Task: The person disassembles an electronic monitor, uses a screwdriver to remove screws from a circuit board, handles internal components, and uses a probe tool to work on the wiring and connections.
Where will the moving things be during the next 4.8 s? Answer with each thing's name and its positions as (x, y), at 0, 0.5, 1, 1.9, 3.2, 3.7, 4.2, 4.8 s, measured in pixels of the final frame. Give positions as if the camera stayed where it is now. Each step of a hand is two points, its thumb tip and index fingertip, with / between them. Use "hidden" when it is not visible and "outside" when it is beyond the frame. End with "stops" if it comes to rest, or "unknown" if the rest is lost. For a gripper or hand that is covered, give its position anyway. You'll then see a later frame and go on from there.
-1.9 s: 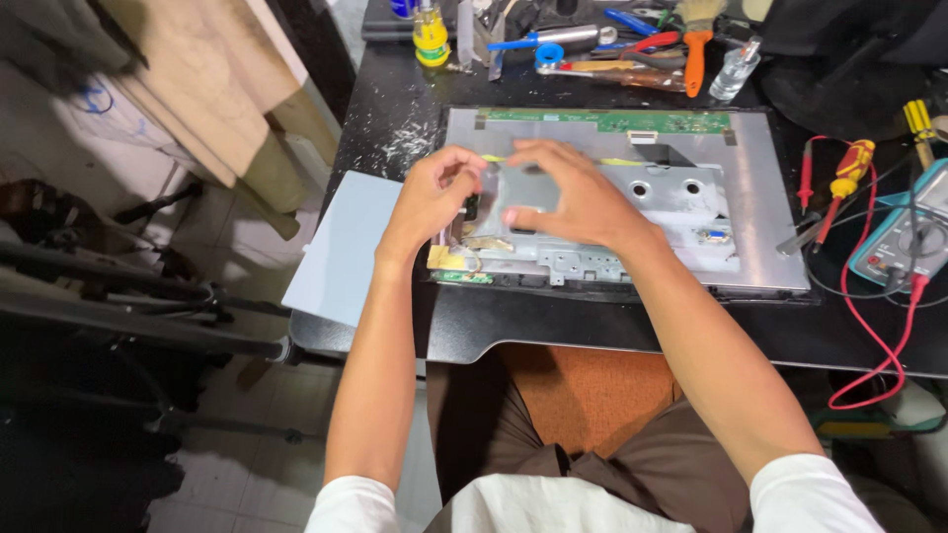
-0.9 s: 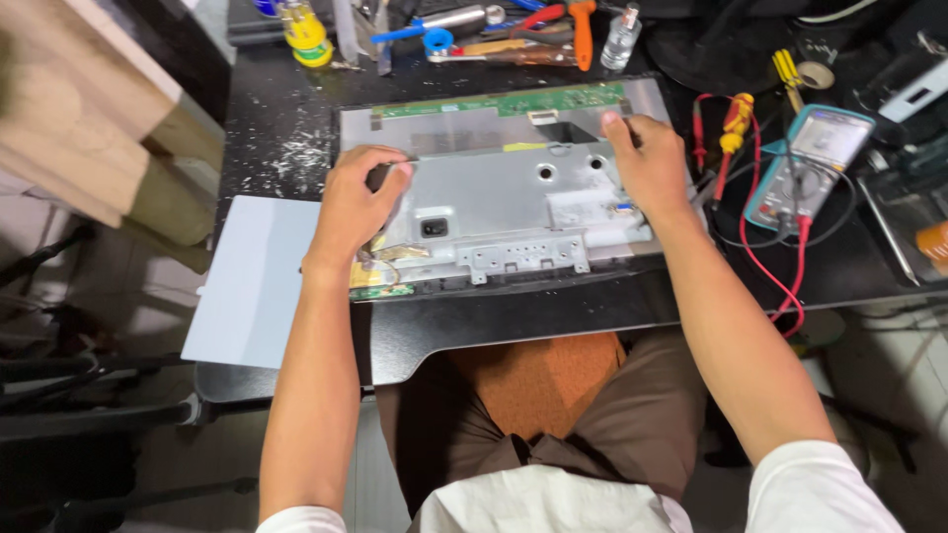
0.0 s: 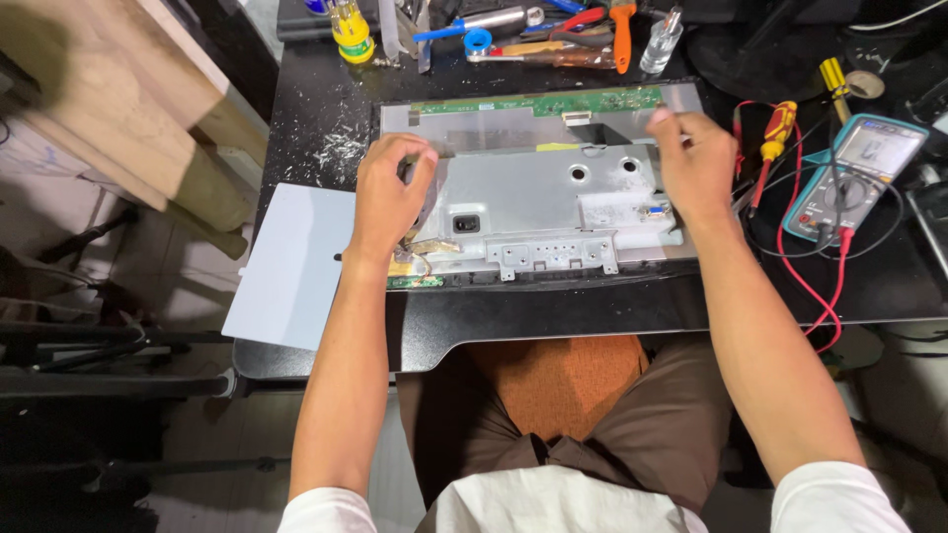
left hand: (431, 156)/(427, 155) (441, 164)/(435, 153) (441, 161)/(437, 152) (591, 150)/(590, 130) (691, 156)/(689, 143) stops
right hand: (664, 112)/(659, 125) (640, 130)/(642, 130) (638, 130)/(638, 128) (778, 47)/(777, 36) (888, 6)/(880, 4) (869, 8)/(870, 12) (869, 0)/(868, 6) (867, 17)/(864, 26)

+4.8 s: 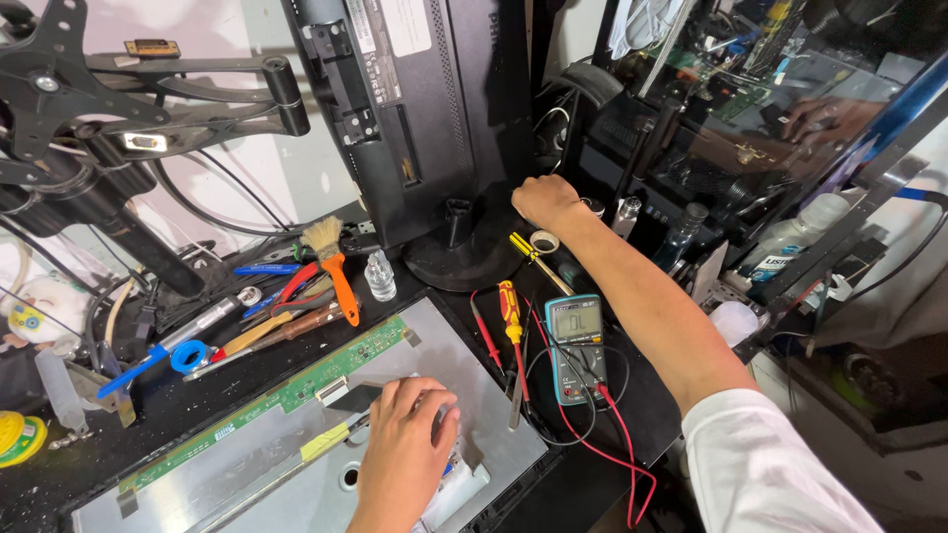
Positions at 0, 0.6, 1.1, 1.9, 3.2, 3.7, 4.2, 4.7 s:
red and yellow screwdriver: (512, 330) (512, 330) (512, 330) (512, 330) hidden (496, 286) (408, 362) (417, 369)
left hand: (456, 417)/(450, 404) (454, 420)/(448, 406) (453, 418)/(444, 403) (292, 462)/(293, 442) (351, 476)/(345, 464) (364, 478)/(367, 460) (339, 471)/(339, 451) (342, 471)/(342, 449)
right hand: (531, 210)/(533, 215) (532, 209)/(531, 209) (504, 214)/(499, 211) (309, 463)/(304, 447) (445, 337)/(447, 321) (488, 318)/(498, 291) (432, 340)/(468, 278) (443, 346)/(480, 294)

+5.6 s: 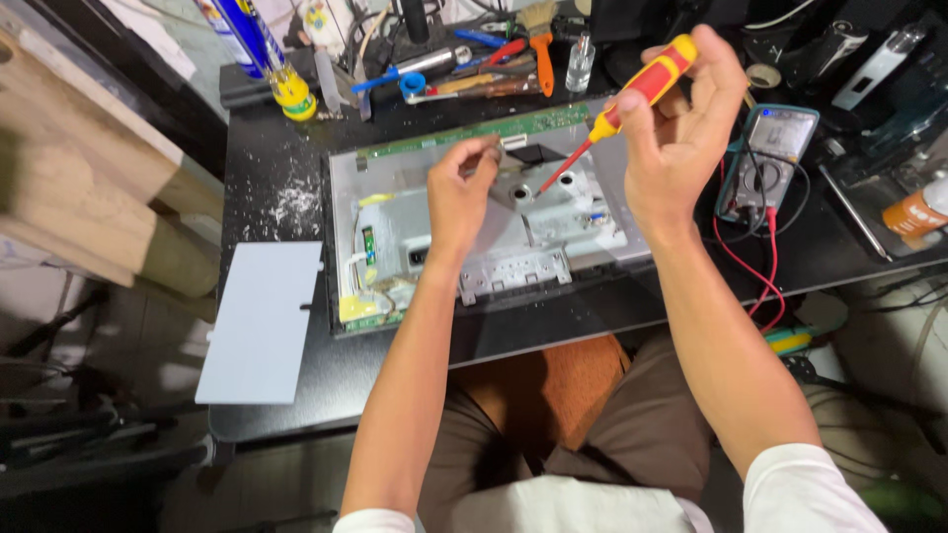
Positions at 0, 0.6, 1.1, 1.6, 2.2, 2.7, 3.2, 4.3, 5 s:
red and yellow screwdriver: (607, 123) (605, 232) (604, 234) (595, 253) (589, 251) (598, 258) (591, 255) (599, 229) (487, 149)
left hand: (497, 153)/(497, 140) (490, 151)/(487, 143) (490, 153)/(487, 143) (475, 152)/(473, 142) (404, 169)/(402, 161) (412, 172)/(411, 165) (409, 170)/(410, 162) (404, 164)/(405, 163) (416, 173)/(416, 162)
right hand: (631, 95)/(706, 47) (594, 202)/(638, 146) (591, 206)/(634, 150) (594, 197)/(608, 168) (607, 211)/(609, 183) (574, 208)/(607, 170) (590, 211)/(593, 184) (593, 183)/(621, 136) (543, 121)/(556, 101)

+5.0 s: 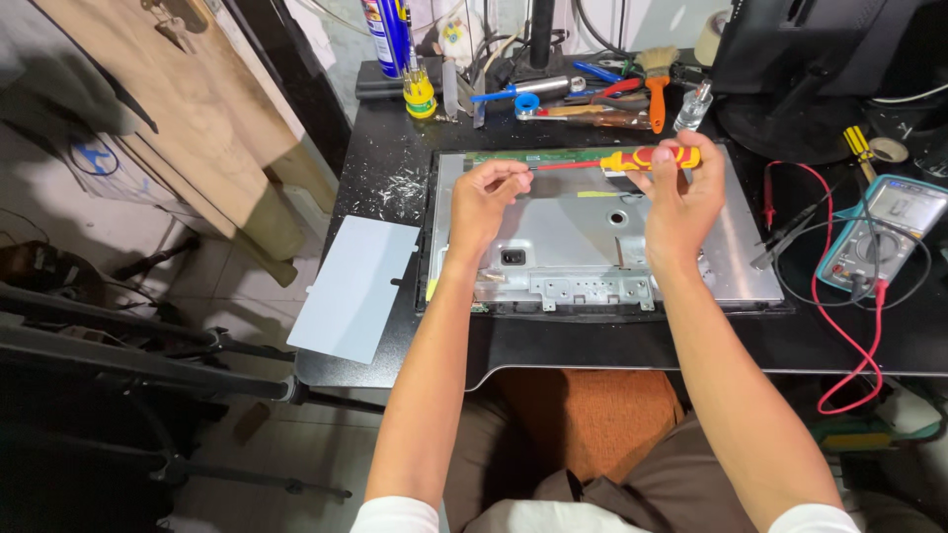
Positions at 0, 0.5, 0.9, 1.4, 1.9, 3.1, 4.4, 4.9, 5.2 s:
red and yellow screwdriver: (616, 161) (617, 166) (629, 159) (606, 240) (581, 255) (564, 266) (644, 215) (751, 156) (754, 162)
left hand: (525, 178)/(526, 169) (528, 179)/(530, 169) (532, 172)/(529, 161) (513, 153)/(530, 171) (511, 153)/(525, 170) (515, 156)/(527, 173) (520, 163)/(525, 176) (517, 166)/(520, 168) (537, 185)/(536, 170)
right hand: (663, 150)/(677, 135) (664, 153)/(680, 135) (664, 152)/(721, 120) (614, 224)/(653, 169) (579, 245)/(610, 193) (567, 243)/(573, 215) (643, 195)/(683, 138) (746, 176)/(752, 150) (741, 173)/(752, 151)

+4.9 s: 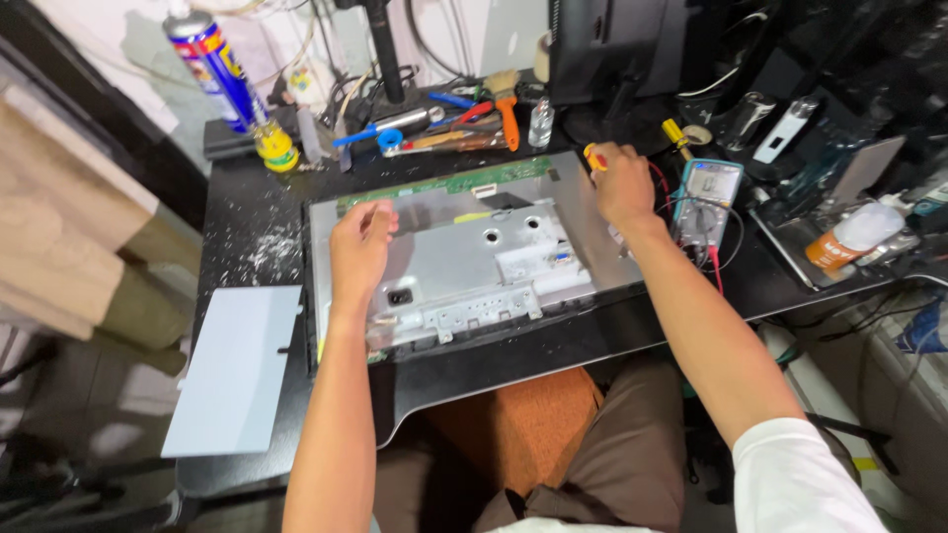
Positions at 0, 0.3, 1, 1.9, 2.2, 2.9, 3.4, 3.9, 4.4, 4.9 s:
red and yellow screwdriver: (595, 158) (598, 164) (617, 182) stops
metal tweezers: (629, 247) (629, 247) (629, 247) hidden hidden (641, 240) (636, 242) (627, 233) (558, 210) (416, 200)
left hand: (385, 207)/(390, 207) (404, 223)/(402, 209) (326, 278)/(335, 264) (410, 260)/(408, 244) (481, 244)/(483, 229) (559, 238)/(562, 219) (559, 237)/(562, 219) (560, 237)/(563, 217) (508, 206)/(515, 195) (334, 268)/(348, 259)
right hand: (597, 175)/(596, 152) (592, 174)/(596, 154) (421, 232)/(416, 223) (553, 186)/(553, 181) (622, 223)/(606, 215) (634, 239)/(634, 241) (624, 240)/(631, 239) (623, 239)/(621, 235) (569, 219)/(569, 217) (449, 165)/(444, 166)

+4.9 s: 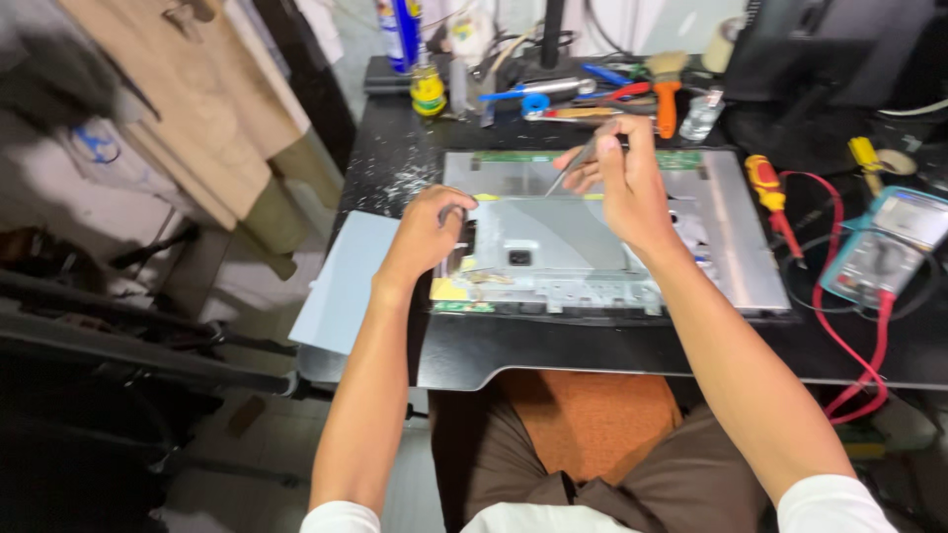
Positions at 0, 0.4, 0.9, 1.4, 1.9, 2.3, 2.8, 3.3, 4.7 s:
metal tweezers: (572, 164) (487, 148) (484, 169) (487, 168) (490, 168) (472, 177) (464, 178) (460, 178) (467, 174)
left hand: (457, 211)/(471, 207) (465, 247)/(465, 235) (460, 250)/(466, 241) (461, 239)/(462, 228) (462, 241)/(464, 233) stops
right hand: (610, 137)/(601, 138) (501, 138)/(493, 139) (487, 192)/(476, 156) (489, 190)/(487, 147) (488, 196)/(485, 144) (479, 211)/(477, 147) stops

